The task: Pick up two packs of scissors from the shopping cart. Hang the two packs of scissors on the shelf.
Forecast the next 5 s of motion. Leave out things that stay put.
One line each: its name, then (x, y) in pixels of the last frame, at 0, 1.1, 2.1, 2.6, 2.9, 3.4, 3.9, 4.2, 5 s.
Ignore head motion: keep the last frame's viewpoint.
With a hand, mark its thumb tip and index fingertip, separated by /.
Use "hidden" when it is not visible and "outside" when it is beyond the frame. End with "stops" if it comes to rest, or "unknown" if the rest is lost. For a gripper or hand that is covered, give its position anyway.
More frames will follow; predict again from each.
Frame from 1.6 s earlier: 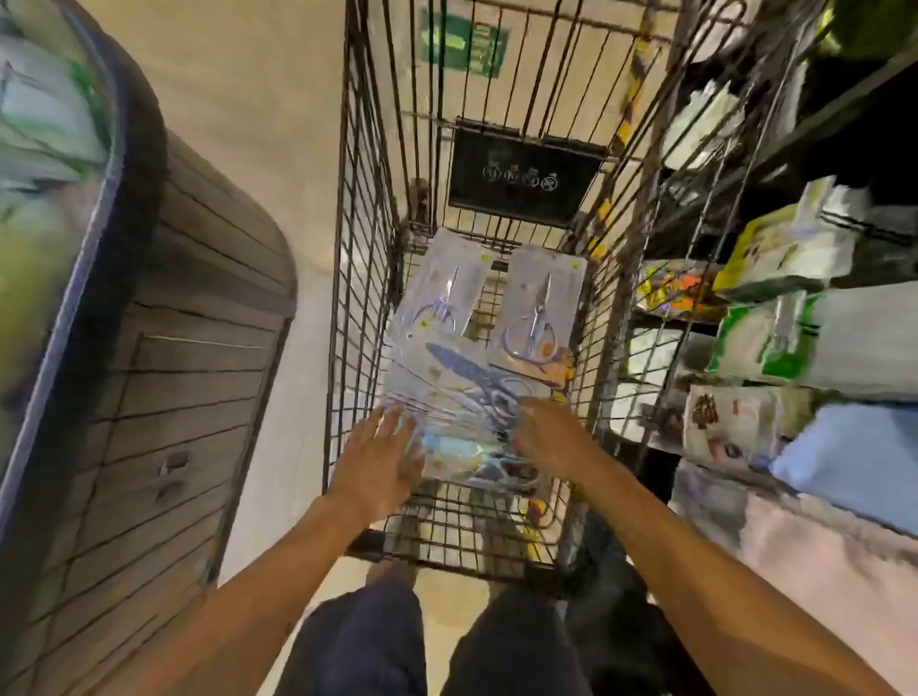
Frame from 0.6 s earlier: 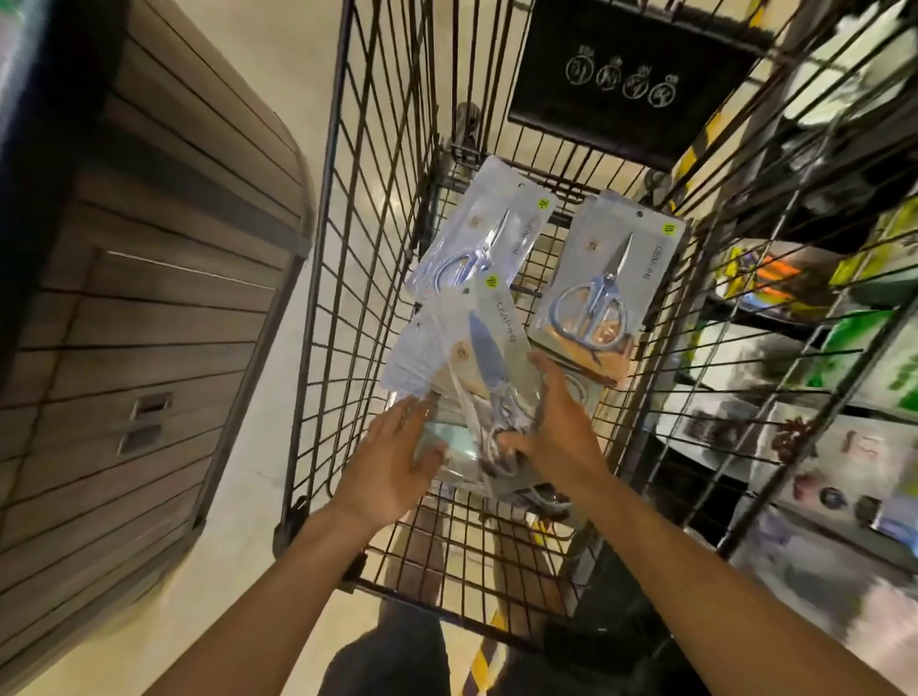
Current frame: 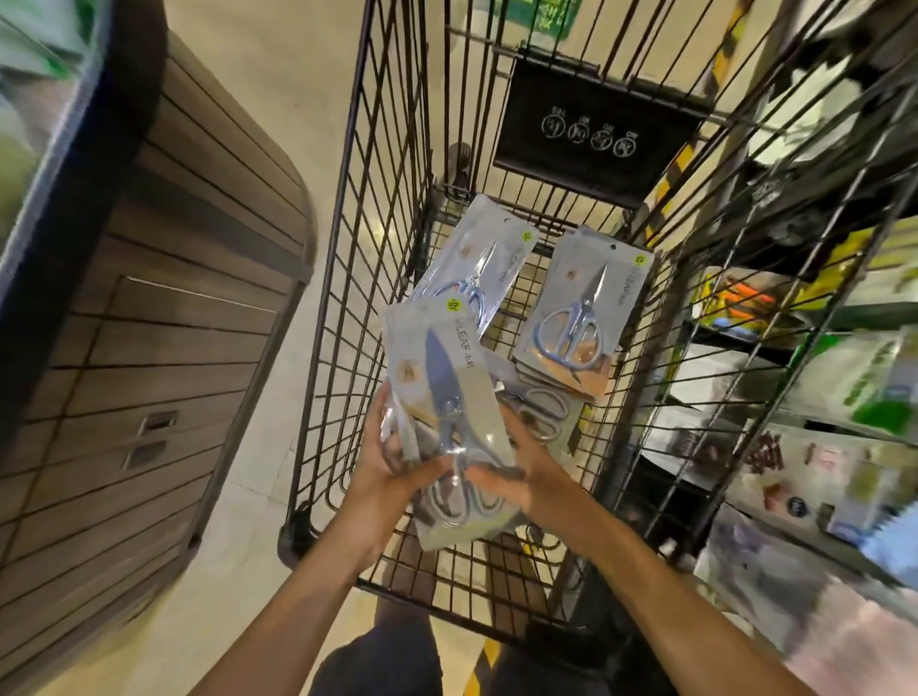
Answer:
pack of blue kitchen scissors: (449, 416) (412, 397) (543, 510) hidden hidden hidden hidden hidden hidden
pack of blue kitchen scissors: (519, 397) (484, 413) hidden hidden hidden hidden hidden hidden hidden
left hand: (451, 474)/(398, 380) (404, 450)/(370, 369) (401, 680)/(380, 248) unknown
right hand: (472, 474)/(472, 400) (484, 456)/(522, 380) unknown

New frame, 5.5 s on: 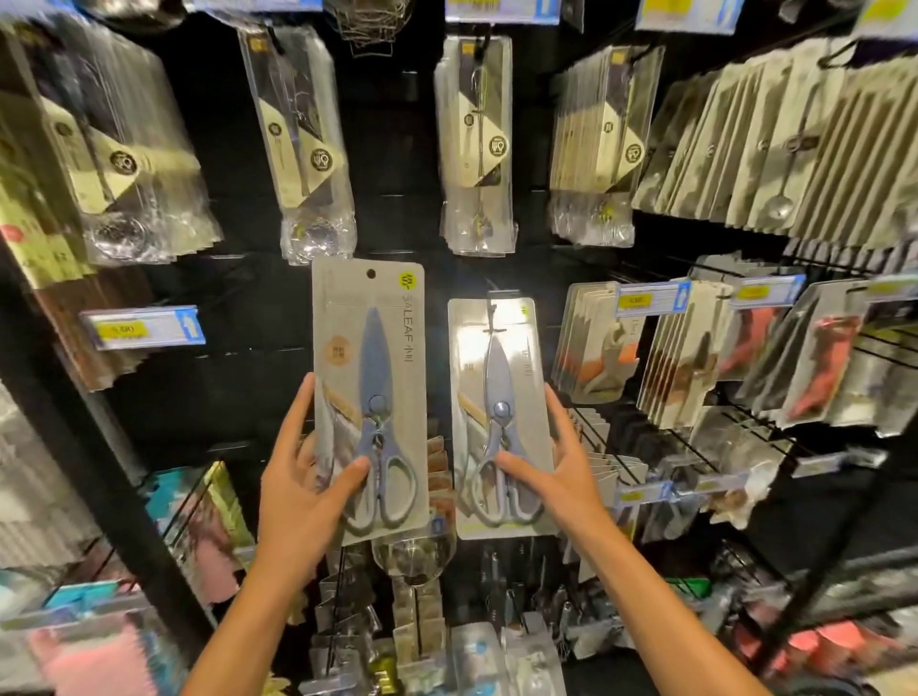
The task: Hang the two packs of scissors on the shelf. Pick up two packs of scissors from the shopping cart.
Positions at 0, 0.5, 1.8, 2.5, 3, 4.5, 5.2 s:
pack of blue kitchen scissors: (373, 400) (368, 370) (367, 350) (459, 422) (496, 412) (483, 341) hidden
pack of blue kitchen scissors: (501, 416) (486, 384) (467, 308) (467, 308) (467, 308) (467, 308) hidden
left hand: (368, 462)/(311, 379) (364, 430)/(308, 349) (366, 419)/(303, 341) (461, 470)/(405, 367) (499, 452)/(447, 355) (430, 441)/(416, 381) outside
right hand: (495, 456)/(541, 384) (482, 416)/(528, 360) (427, 426)/(445, 364) (478, 490)/(509, 410) (514, 474)/(542, 399) (479, 449)/(478, 398) outside

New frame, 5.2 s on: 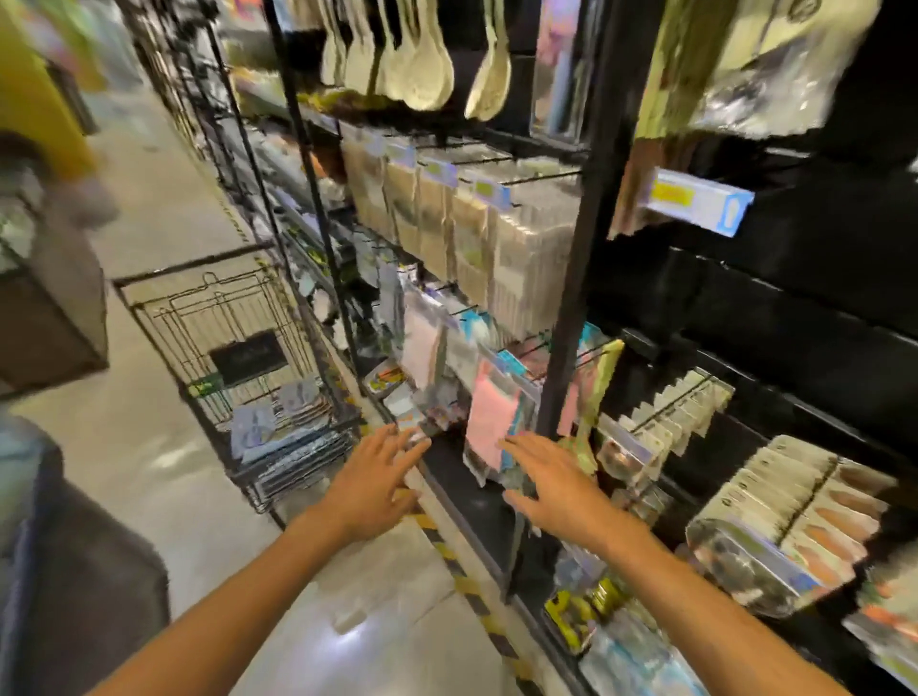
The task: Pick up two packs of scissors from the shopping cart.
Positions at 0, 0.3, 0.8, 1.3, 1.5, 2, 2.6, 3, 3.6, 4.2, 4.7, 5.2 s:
pack of mint kitchen scissors: hidden hidden (286, 441) (286, 441) (286, 441) (286, 441) (282, 446) (285, 441) (270, 427) (248, 430) (243, 431) (239, 431)
left hand: (422, 488)/(424, 435) (269, 509)/(270, 466) (226, 458)/(218, 442) (250, 413)/(244, 419) (258, 410)/(252, 421) (269, 437)/(257, 435) (270, 452)/(257, 449) (268, 450)/(258, 453) (270, 421)/(244, 422) (257, 428)/(217, 421) (251, 430)/(211, 421) (247, 430)/(208, 419)
right hand: (500, 487)/(498, 433) (368, 480)/(367, 440) (311, 425)/(308, 405) (305, 399)/(301, 390) (306, 398)/(304, 393) (302, 411)/(301, 409) (301, 440)/(298, 432) (291, 440)/(293, 425) (285, 422)/(280, 419) (292, 434)/(287, 429) (301, 450)/(298, 441) (297, 448)/(296, 432)

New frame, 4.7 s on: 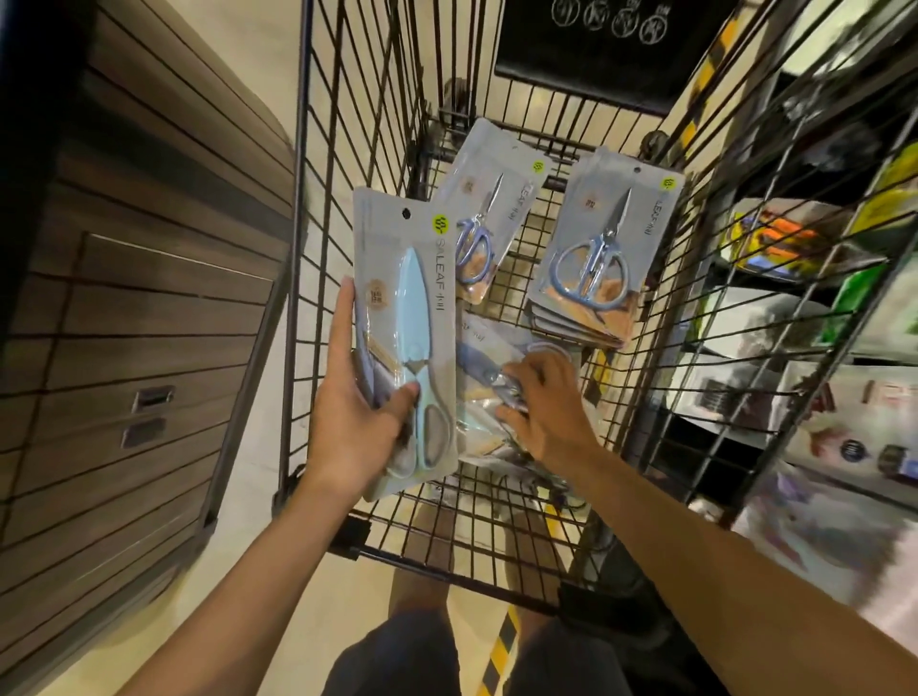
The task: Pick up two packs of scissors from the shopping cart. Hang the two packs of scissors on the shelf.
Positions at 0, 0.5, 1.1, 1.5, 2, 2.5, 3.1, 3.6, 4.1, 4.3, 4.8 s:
pack of mint kitchen scissors: (409, 344) (399, 343) (399, 326) hidden hidden hidden hidden hidden hidden hidden hidden
pack of blue kitchen scissors: (495, 376) (502, 400) hidden hidden hidden hidden hidden hidden hidden hidden hidden
left hand: (417, 388)/(349, 283) (405, 385)/(343, 275) (388, 390)/(301, 164) unknown
right hand: (496, 415)/(509, 377) (487, 429)/(521, 358) (592, 490)/(732, 374) unknown

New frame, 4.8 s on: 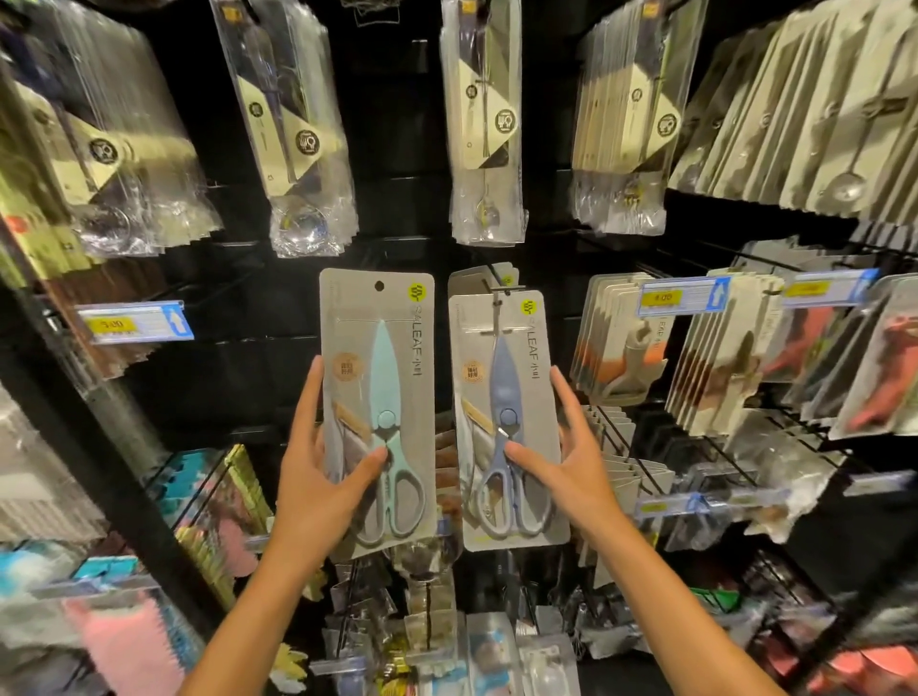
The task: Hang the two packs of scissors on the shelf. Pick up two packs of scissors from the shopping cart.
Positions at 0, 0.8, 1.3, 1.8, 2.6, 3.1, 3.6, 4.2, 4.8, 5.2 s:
pack of mint kitchen scissors: (380, 413) (385, 387) (392, 380) (410, 398) (498, 418) (501, 408) (491, 369) (493, 356) hidden hidden
pack of blue kitchen scissors: (506, 419) (491, 362) (490, 348) (493, 349) hidden hidden hidden hidden hidden hidden
left hand: (389, 447)/(320, 359) (393, 419)/(322, 335) (399, 413)/(329, 328) (420, 432)/(346, 350) (486, 432)/(439, 350) (491, 413)/(450, 337) (498, 393)/(450, 316) (360, 521)/(355, 468) outside outside
right hand: (507, 446)/(550, 370) (485, 386)/(531, 328) (489, 402)/(520, 348) (443, 469)/(467, 384) (514, 480)/(545, 406) (520, 467)/(549, 397) (501, 426)/(531, 359) (419, 520)/(406, 473) outside outside

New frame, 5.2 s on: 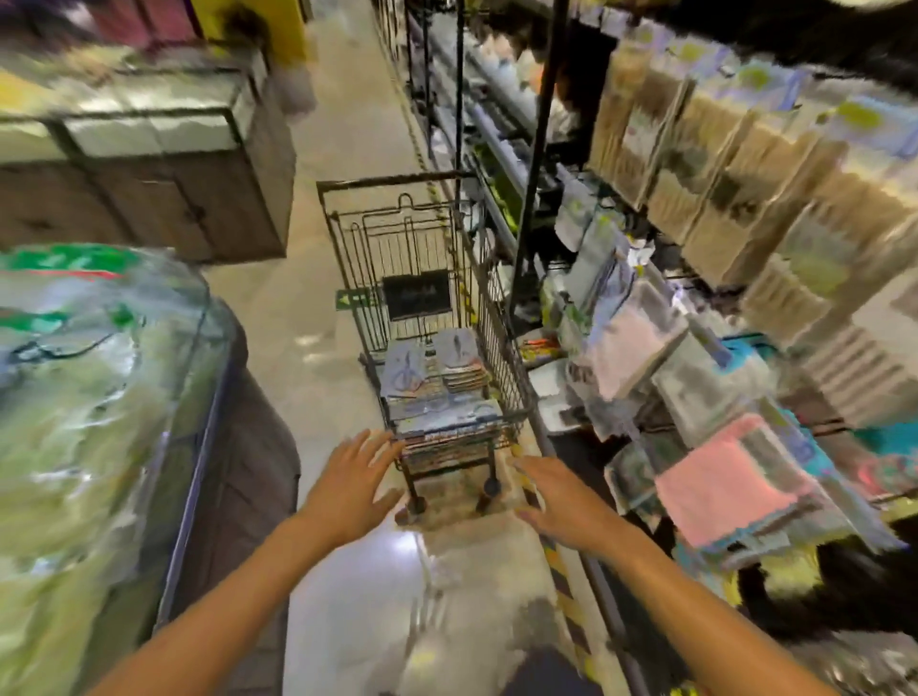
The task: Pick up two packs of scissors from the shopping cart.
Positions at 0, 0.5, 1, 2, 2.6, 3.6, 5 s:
pack of blue kitchen scissors: (442, 406) (442, 406) (442, 406) (442, 406) (435, 411) (435, 384) (403, 319)
pack of mint kitchen scissors: (449, 420) (449, 420) (449, 420) (449, 420) (449, 420) hidden (466, 336)
left hand: (402, 491)/(395, 454) (426, 407)/(415, 401) (430, 385)/(420, 369) (431, 417)/(419, 411) (429, 423)/(416, 419) (438, 380)/(407, 362) (411, 319)/(380, 289)
right hand: (515, 506)/(511, 456) (490, 380)/(482, 359) (469, 368)/(465, 355) (446, 402)/(445, 397) (450, 409)/(449, 389) (447, 388)/(446, 368) (476, 349)/(467, 326)

